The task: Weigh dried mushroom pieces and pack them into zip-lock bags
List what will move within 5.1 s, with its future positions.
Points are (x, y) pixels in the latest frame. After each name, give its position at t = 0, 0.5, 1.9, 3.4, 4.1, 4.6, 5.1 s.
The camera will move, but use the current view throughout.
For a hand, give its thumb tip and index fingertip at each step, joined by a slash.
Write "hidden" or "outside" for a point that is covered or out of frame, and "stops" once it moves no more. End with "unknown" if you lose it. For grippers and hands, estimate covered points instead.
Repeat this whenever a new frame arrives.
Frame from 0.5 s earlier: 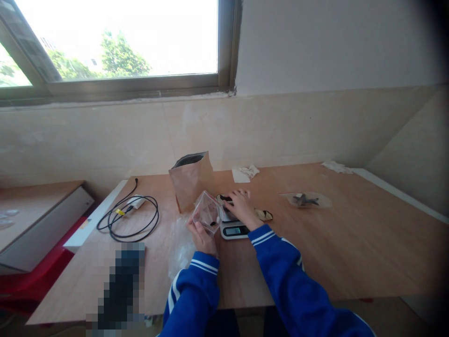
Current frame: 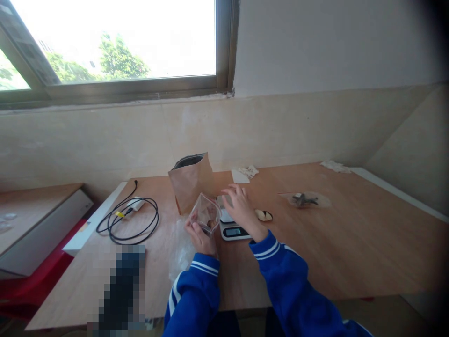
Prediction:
clear zip-lock bag: (205, 216) (205, 216) (244, 232) (247, 237) (246, 239) (246, 242) (248, 243)
bunch of dried mushroom pieces: (227, 198) (223, 198) (246, 241) (247, 241) (246, 242) (245, 246) (246, 247)
left hand: (193, 224)/(194, 216) (193, 224)/(193, 216) (227, 229)/(228, 224) (225, 232)/(225, 229) (224, 231)/(224, 229) (228, 234)/(227, 231) (228, 232)/(227, 231)
right hand: (224, 198)/(222, 193) (225, 202)/(224, 193) (266, 219)/(256, 218) (277, 225)/(272, 223) (278, 228)/(273, 226) (269, 231)/(264, 229) (274, 231)/(267, 228)

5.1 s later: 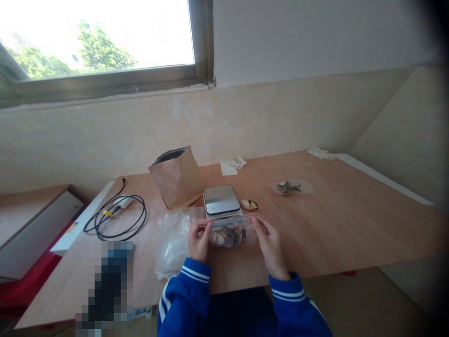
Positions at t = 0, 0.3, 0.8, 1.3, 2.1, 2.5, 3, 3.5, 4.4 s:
right hand: (254, 220)/(249, 217) (255, 220)/(251, 217) (249, 222)/(243, 219) (249, 222)/(245, 219) (249, 224)/(245, 220) (250, 224)/(245, 222) (248, 223)/(244, 221) (243, 225)/(240, 223) (241, 227)/(240, 221)

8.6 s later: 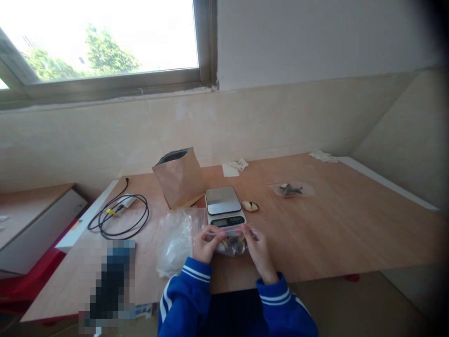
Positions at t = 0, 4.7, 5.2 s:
clear zip-lock bag: (232, 242) (293, 194) (293, 194)
brown paper pouch with red label: (180, 179) (198, 208) (195, 205)
bunch of dried mushroom pieces: (232, 245) (293, 198) (293, 198)
left hand: (224, 233)/(222, 237) (182, 208)/(178, 201) (182, 208)/(177, 200)

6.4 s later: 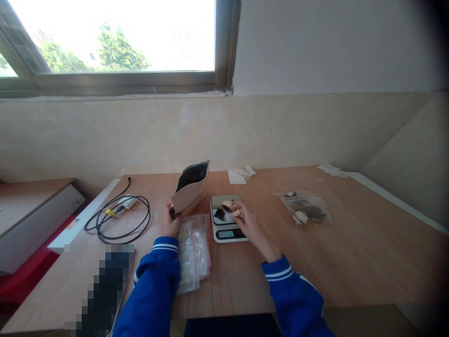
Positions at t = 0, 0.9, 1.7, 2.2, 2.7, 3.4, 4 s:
brown paper pouch with red label: (191, 191) hidden (204, 215) (204, 217) (203, 217) (199, 207) (197, 200)
few dried mushroom pieces: hidden hidden hidden hidden hidden (236, 218) (222, 216)
right hand: (234, 216)/(232, 203) (237, 210)/(232, 202) (208, 225)/(203, 227) unknown

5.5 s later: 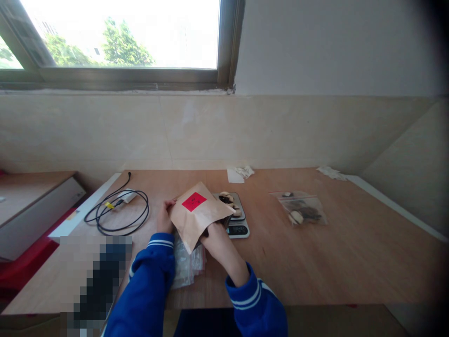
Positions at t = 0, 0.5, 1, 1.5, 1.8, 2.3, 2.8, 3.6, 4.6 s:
brown paper pouch with red label: (199, 214) (195, 204) (189, 191) (181, 182) stops
clear zip-lock bag: hidden hidden (189, 247) (189, 247) (189, 247) (189, 247) (189, 247) (185, 244) (200, 250)
left hand: (179, 209)/(175, 205) (178, 210)/(172, 204) (177, 211)/(171, 202) (175, 208)/(168, 203) (175, 208)/(168, 202) (173, 210)/(167, 204) (168, 211)/(162, 202) (186, 248)/(186, 242) (184, 239)/(190, 232)
right hand: (198, 230)/(195, 218) (227, 221)/(228, 218) (231, 218)/(226, 215) (256, 230)/(249, 226) (256, 232)/(249, 230) (256, 232)/(249, 230) (257, 232)/(250, 230) (256, 231)/(249, 230) (220, 249)/(218, 258)

